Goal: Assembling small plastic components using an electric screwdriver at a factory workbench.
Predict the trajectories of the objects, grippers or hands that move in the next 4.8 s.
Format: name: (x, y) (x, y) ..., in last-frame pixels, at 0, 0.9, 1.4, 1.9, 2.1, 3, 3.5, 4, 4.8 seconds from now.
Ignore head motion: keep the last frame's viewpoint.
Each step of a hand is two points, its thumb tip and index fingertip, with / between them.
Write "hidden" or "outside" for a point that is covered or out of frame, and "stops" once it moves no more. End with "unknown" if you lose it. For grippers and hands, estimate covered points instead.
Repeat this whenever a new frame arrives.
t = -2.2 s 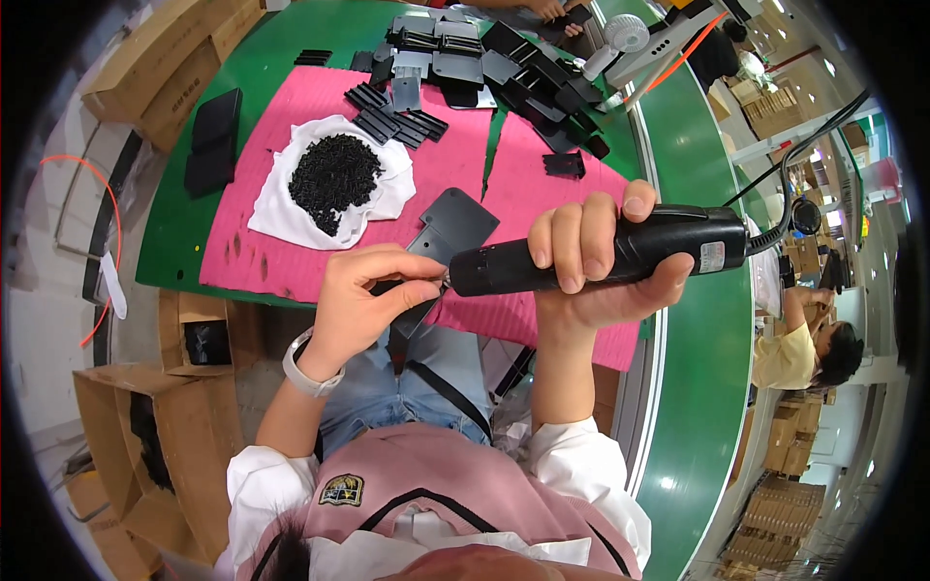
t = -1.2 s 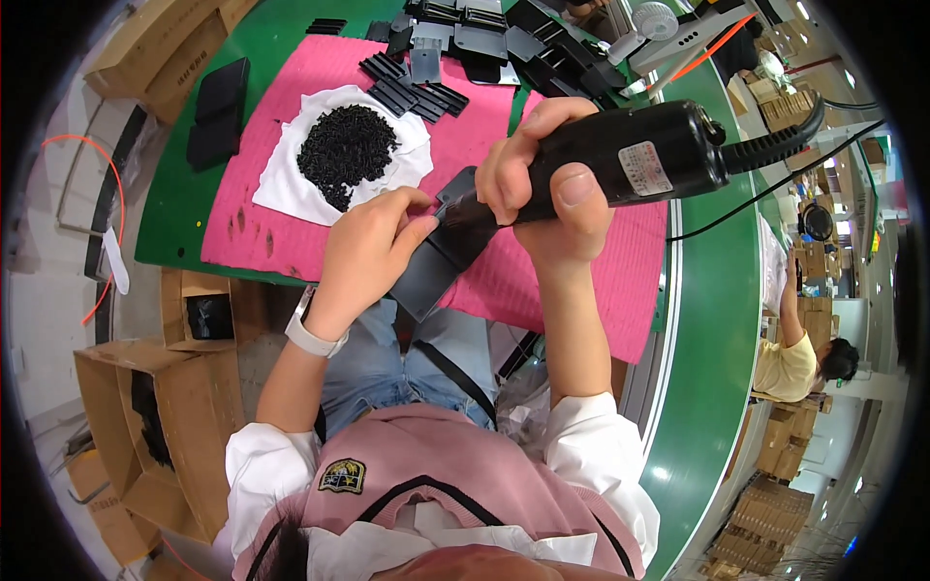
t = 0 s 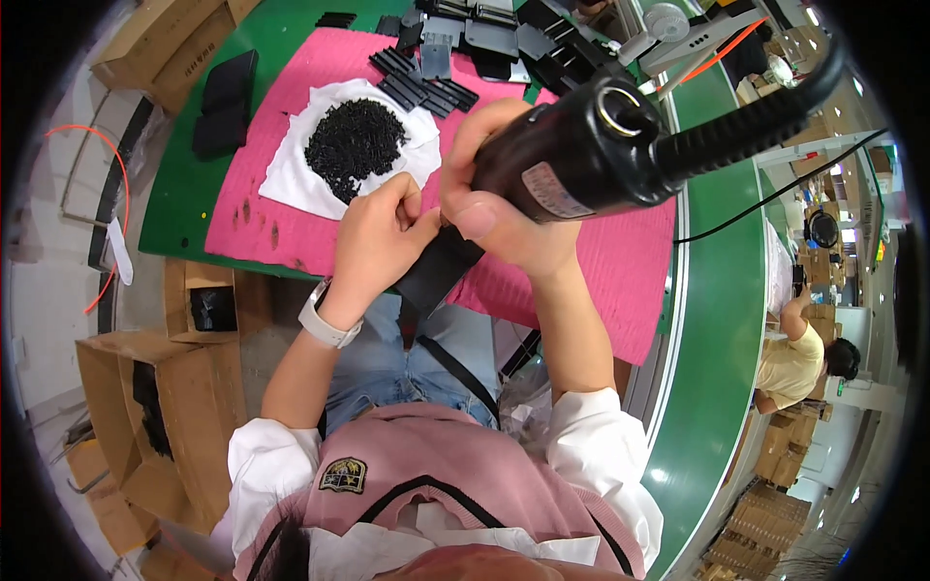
black electric screwdriver: (559, 160) (654, 231) stops
black hinged plastic stand: (450, 247) (424, 275) (173, 349) (157, 398) hidden hidden hidden hidden hidden
black hinged plastic stand: hidden hidden hidden hidden hidden (499, 45) (396, 175) (364, 214) (432, 217)
small black ribbed plastic plate: hidden hidden hidden hidden hidden hidden hidden (451, 96) (476, 200)
left hand: (437, 210)/(407, 213) (380, 268)/(304, 212) (139, 357)/(147, 332) (140, 433)/(143, 430) (130, 400)/(138, 389) (399, 197)/(411, 205) (376, 173)/(385, 146) (346, 209)/(357, 184) (422, 208)/(431, 187)
right hand: (460, 201)/(465, 133) (442, 303)/(453, 249) (415, 290)/(399, 272) (423, 282)/(421, 274) (475, 94)/(478, 60) (495, 58)/(500, 34) (442, 239)/(424, 201) (460, 103)/(468, 90) (486, 218)/(489, 188)

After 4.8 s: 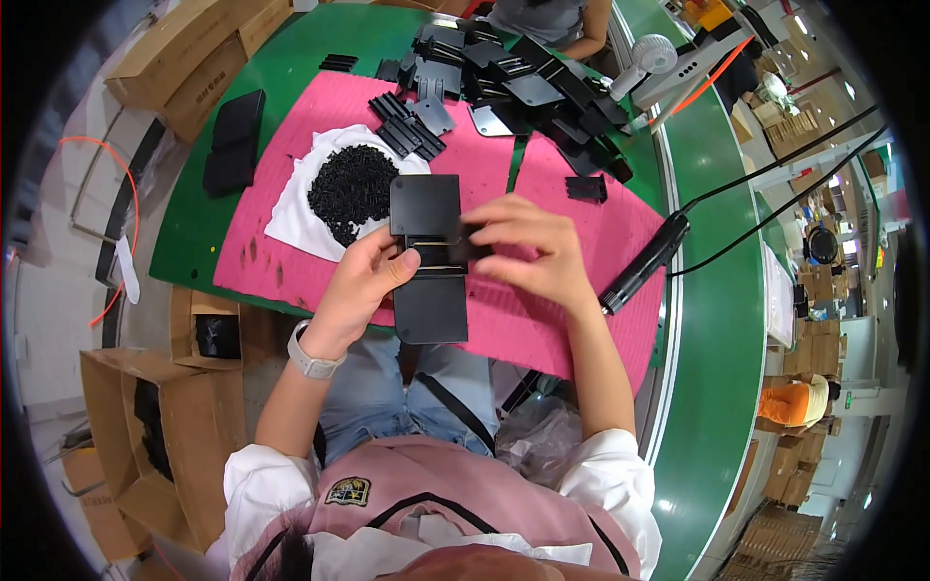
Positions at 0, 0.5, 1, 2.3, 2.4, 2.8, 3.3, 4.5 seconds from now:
black electric screwdriver: (645, 263) (645, 263) (645, 263) (653, 328) (650, 328) (673, 256) (648, 220) (655, 330)
black hinged plastic stand: (429, 259) (446, 262) (503, 258) (503, 258) (503, 258) (499, 260) (503, 260) (518, 271)
small black ribbed plastic plate: (471, 243) (450, 258) (507, 255) (507, 255) (507, 255) (505, 254) (508, 255) (523, 265)
small black screw: hidden hidden hidden (491, 319) (489, 321) (555, 269) hidden hidden
left hand: (419, 250)/(429, 229) (423, 238)/(420, 220) (354, 167)/(344, 164) (484, 316)/(483, 313) (484, 321)/(483, 315) (486, 234)/(467, 207) (493, 240)/(483, 227) (363, 163)/(349, 161)
right hand: (480, 260)/(483, 231) (467, 284)/(467, 260) (628, 250)/(646, 231) (729, 359)/(699, 285) (726, 358)/(691, 283) (694, 266)/(665, 206) (610, 215)/(607, 193) (627, 374)/(640, 284)

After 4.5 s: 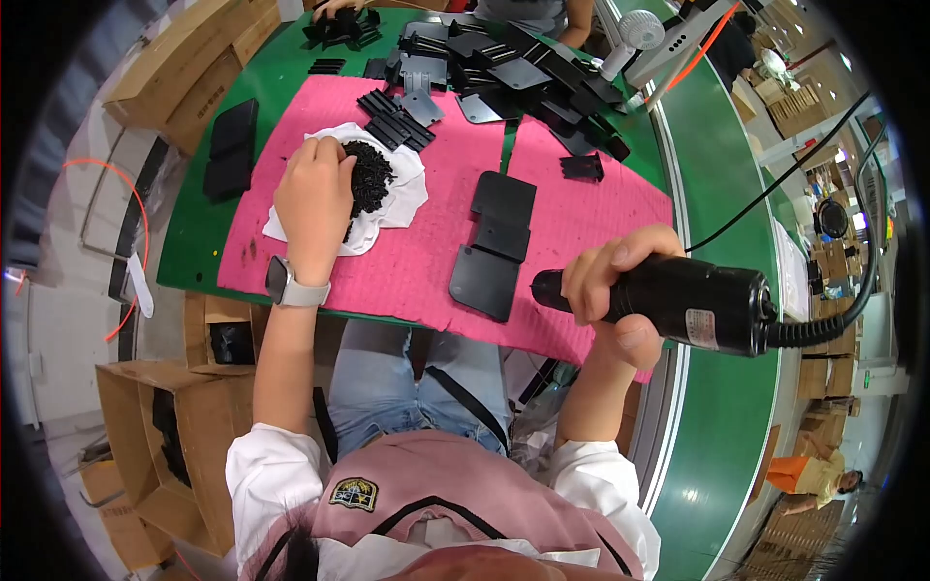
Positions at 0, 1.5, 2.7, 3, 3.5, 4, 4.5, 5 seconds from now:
black electric screwdriver: (650, 298) (636, 193) (586, 149) (583, 150) (666, 199) (663, 251) stops
black hinged plastic stand: (496, 244) (497, 244) (492, 241) (491, 243) (486, 242) (449, 317) (292, 388) (159, 434)
small black ribbed plastic plate: (500, 238) (501, 237) (497, 237) (498, 240) (489, 236) (471, 319) hidden hidden
left hand: (351, 160)/(337, 159) (470, 221)/(454, 210) (476, 232)/(467, 221) (474, 233)/(466, 222) (480, 252)/(463, 204) (458, 308)/(439, 257) (340, 360)/(338, 309) (137, 438)/(149, 432)
right hand: (619, 345)/(628, 249) (636, 188)/(619, 137) (520, 152)/(524, 131) (517, 164)/(523, 143) (660, 175)/(654, 145) (501, 322)/(497, 256) (443, 391)/(437, 354) (422, 338)/(421, 328)

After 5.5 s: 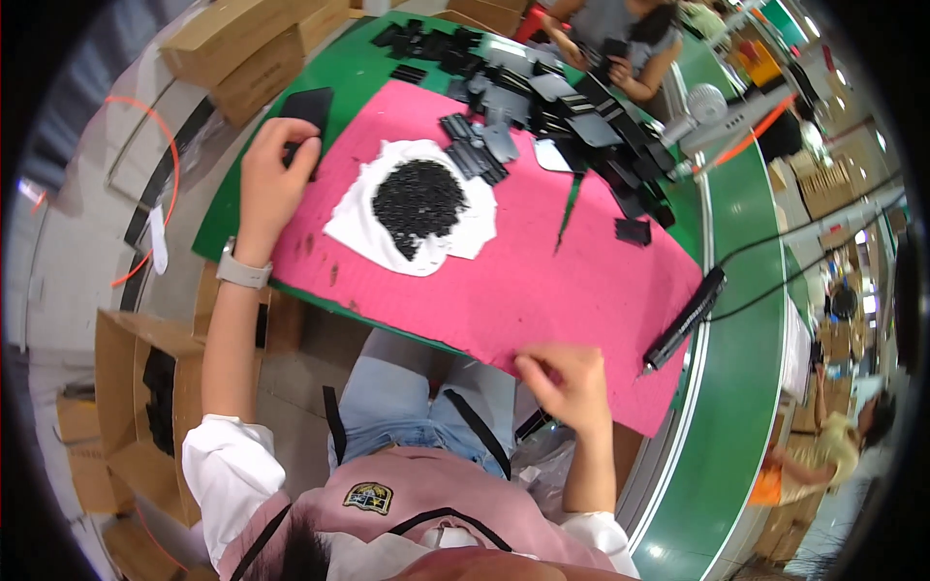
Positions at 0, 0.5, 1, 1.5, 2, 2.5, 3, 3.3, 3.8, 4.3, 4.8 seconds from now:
black electric screwdriver: (686, 320) (686, 320) (686, 320) (686, 320) (686, 320) (686, 320) (682, 317) (676, 314) (689, 358) (660, 355) (678, 309)
black hinged plastic stand: hidden (599, 140) (512, 258) (511, 268) (511, 268) (506, 281) (508, 289) stops
small black ribbed plastic plate: hidden hidden hidden (498, 143) (517, 268) (511, 278) (514, 287) stops
small black screw: hidden hidden hidden hidden hidden hidden hidden hidden (513, 325) (523, 335) (570, 306)
left hand: (313, 143)/(311, 135) (417, 148)/(415, 143) (442, 158)/(440, 147) (432, 155)/(431, 150) (444, 169)/(442, 163) (417, 172)/(405, 165) (417, 187)/(410, 182) (410, 180)/(407, 176) (520, 308)/(529, 287) (508, 337)/(517, 329) (506, 275)/(484, 243)
right hand: (527, 356)/(528, 349) (586, 139)/(592, 107) (528, 308)/(544, 261) (501, 145)/(515, 136) (523, 257)/(511, 247) (515, 271)/(523, 263) (678, 298)/(695, 296) (672, 301)/(707, 304) (749, 396)/(751, 306) (731, 383)/(715, 328) (706, 324)/(692, 271)

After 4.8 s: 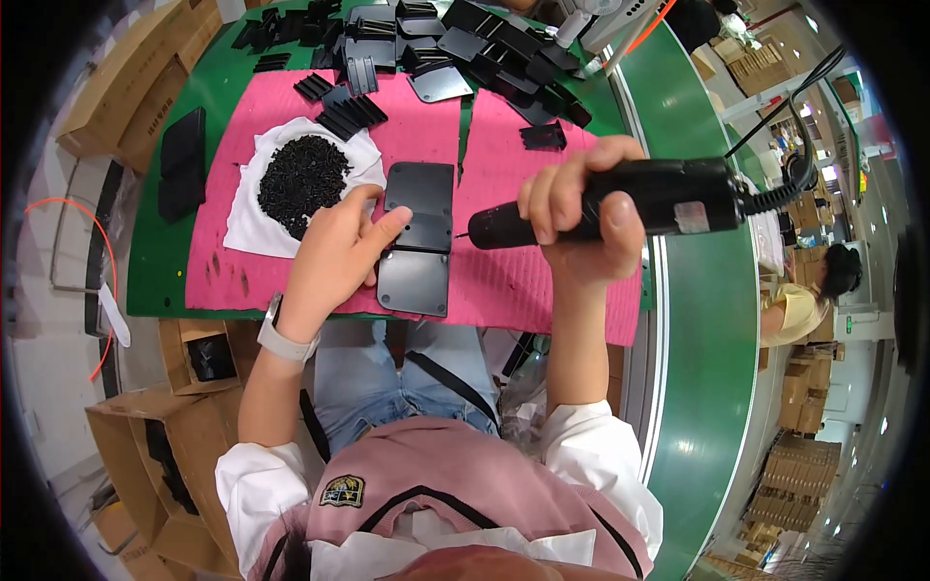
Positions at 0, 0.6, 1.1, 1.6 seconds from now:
black electric screwdriver: (606, 203) (564, 159) (551, 169) (576, 271)
black hinged plastic stand: (417, 238) (417, 238) (413, 234) (384, 254)
small black ribbed plastic plate: (423, 231) (424, 233) (419, 229) (388, 248)
left hand: (407, 223)/(380, 198) (412, 225)/(394, 202) (410, 224)/(387, 210) (301, 166)/(287, 163)
right hand: (634, 210)/(598, 153) (494, 176)/(505, 148) (464, 196)/(484, 156) (564, 307)/(564, 229)

